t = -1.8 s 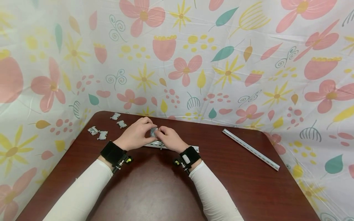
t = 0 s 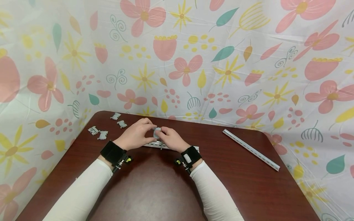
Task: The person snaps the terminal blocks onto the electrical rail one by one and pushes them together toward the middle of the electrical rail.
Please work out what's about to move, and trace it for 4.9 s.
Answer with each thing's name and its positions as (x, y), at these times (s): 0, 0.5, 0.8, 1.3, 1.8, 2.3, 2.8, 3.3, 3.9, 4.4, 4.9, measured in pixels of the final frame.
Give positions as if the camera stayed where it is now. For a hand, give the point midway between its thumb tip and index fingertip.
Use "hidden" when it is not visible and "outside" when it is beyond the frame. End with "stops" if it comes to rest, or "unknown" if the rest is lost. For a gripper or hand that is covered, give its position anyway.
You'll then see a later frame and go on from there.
gray terminal block: (157, 133) (159, 133) (163, 133) (170, 138) (166, 139) (164, 141) (164, 141) hidden hidden hidden hidden
left hand: (162, 134) (161, 134) (159, 139) (159, 146) stops
right hand: (163, 135) (165, 135) (171, 135) (178, 138) (174, 142) (172, 142) (172, 143) (172, 145) stops

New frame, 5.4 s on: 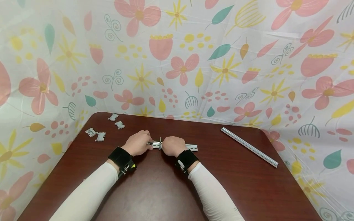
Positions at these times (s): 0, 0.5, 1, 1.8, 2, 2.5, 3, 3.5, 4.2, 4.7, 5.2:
gray terminal block: (91, 132) (91, 132) (91, 132) (91, 132) (91, 132) hidden hidden hidden hidden hidden (101, 126)
left hand: (158, 147) (158, 146) (158, 147) (137, 131) (127, 128) (111, 128) (97, 135) (98, 132) (98, 134) (99, 134) (108, 127)

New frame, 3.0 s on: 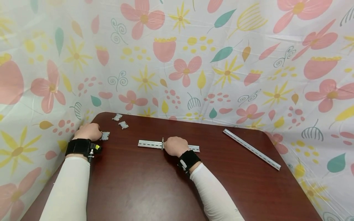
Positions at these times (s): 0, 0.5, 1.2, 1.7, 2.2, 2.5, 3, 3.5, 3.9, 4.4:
gray terminal block: hidden hidden hidden hidden (106, 126) (121, 123) (138, 126) (145, 129) (151, 131) (156, 132)
left hand: (102, 134) (103, 131) (102, 134) (103, 134) (112, 127) (129, 123) (145, 127) (153, 130) (158, 132) (162, 133)
right hand: (173, 148) (172, 148) (173, 148) (173, 148) (172, 148) (172, 148) (173, 147) (173, 146) (174, 144) (169, 136)

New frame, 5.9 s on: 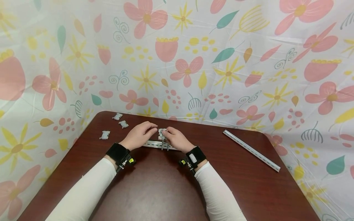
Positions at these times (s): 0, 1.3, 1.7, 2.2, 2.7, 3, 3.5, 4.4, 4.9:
gray terminal block: (162, 134) (159, 136) (155, 131) (156, 133) (157, 135) (158, 132) (169, 129) (175, 134) (176, 136)
left hand: (162, 129) (161, 134) (156, 130) (156, 131) (158, 133) (160, 131) (160, 135) (161, 146) (160, 146)
right hand: (170, 135) (167, 137) (167, 134) (165, 140) (165, 138) (166, 138) (177, 134) (181, 138) (182, 143)

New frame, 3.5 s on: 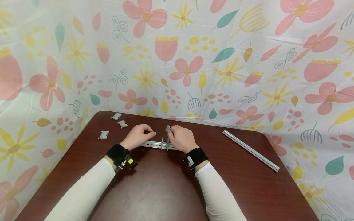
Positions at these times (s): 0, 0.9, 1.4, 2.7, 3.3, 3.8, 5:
gray terminal block: (168, 129) (174, 134) (175, 136) hidden hidden hidden (174, 143)
left hand: (160, 135) (161, 146) stops
right hand: (177, 134) (181, 138) (182, 143) (178, 146) (178, 144) (179, 148) (181, 147)

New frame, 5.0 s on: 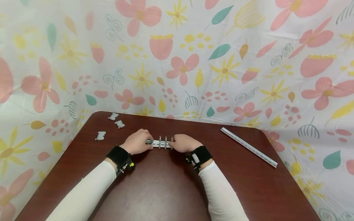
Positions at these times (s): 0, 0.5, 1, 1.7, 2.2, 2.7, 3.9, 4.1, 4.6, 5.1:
slotted metal DIN rail: (166, 145) (166, 145) (166, 145) (166, 145) (166, 145) (166, 145) (166, 145) (166, 145) (166, 143) (166, 136)
gray terminal block: (160, 142) (160, 142) (161, 142) (163, 143) (164, 143) (164, 143) (164, 143) (164, 143) (164, 141) (165, 135)
gray terminal block: (166, 142) (166, 142) (166, 142) (166, 142) (166, 143) (166, 143) (166, 143) (166, 143) (166, 141) (166, 135)
gray terminal block: (172, 142) (172, 143) (172, 142) (169, 143) (168, 143) (168, 143) (167, 143) (167, 143) (167, 141) (168, 135)
left hand: (159, 145) (162, 145) (164, 145) (167, 146) (168, 145) (168, 146) (153, 145) (151, 145) (150, 143) (151, 136)
right hand: (178, 146) (181, 145) (179, 145) (177, 145) (175, 145) (175, 145) (186, 145) (189, 147) (190, 144) (190, 138)

